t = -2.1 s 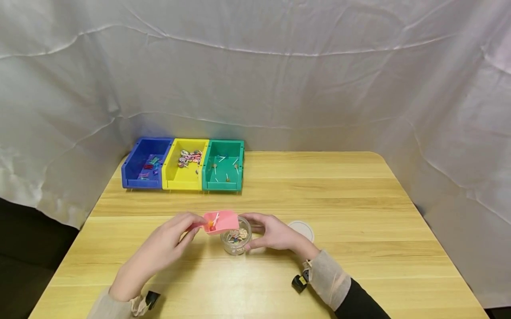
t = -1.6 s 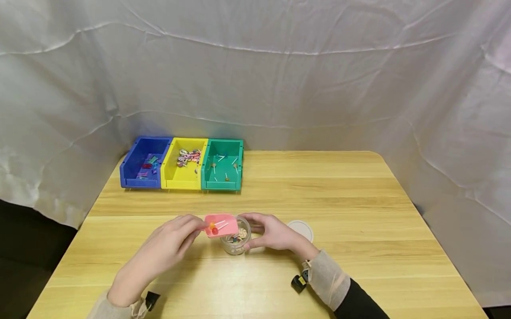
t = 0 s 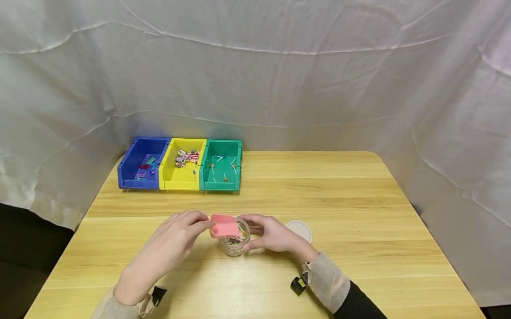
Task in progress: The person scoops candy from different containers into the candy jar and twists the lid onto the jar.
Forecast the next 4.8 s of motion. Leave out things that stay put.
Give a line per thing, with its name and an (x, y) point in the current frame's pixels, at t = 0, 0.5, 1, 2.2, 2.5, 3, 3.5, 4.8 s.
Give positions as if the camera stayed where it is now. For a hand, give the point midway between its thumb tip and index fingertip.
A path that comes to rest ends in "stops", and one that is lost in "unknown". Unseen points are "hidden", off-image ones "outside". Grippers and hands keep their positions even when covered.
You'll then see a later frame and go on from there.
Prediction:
pink plastic scoop: (224, 227) (212, 201) (181, 175) (138, 154) (138, 165) (141, 175) (146, 173) (151, 161)
left hand: (207, 227) (197, 210) (172, 190) (128, 159) (128, 166) (126, 168) (134, 169) (146, 166)
right hand: (242, 232) (241, 215) (244, 179) (239, 164) stops

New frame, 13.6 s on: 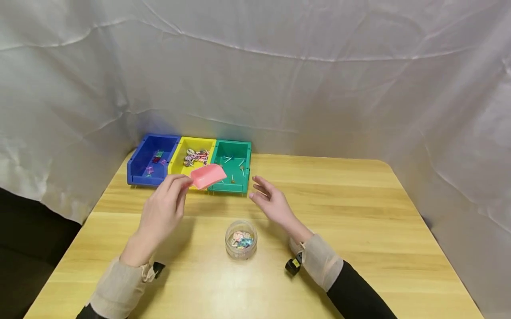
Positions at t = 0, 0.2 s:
pink plastic scoop: (208, 176) (198, 166)
left hand: (191, 184) (184, 174)
right hand: (254, 185) (254, 173)

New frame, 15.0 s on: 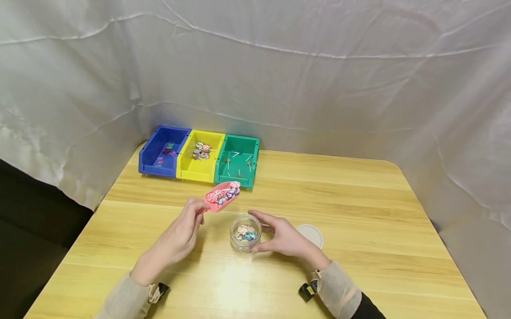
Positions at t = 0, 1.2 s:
pink plastic scoop: (222, 196) (228, 227)
bunch of pink, white and purple wrapped candies: (224, 194) (230, 226)
left hand: (206, 212) (212, 239)

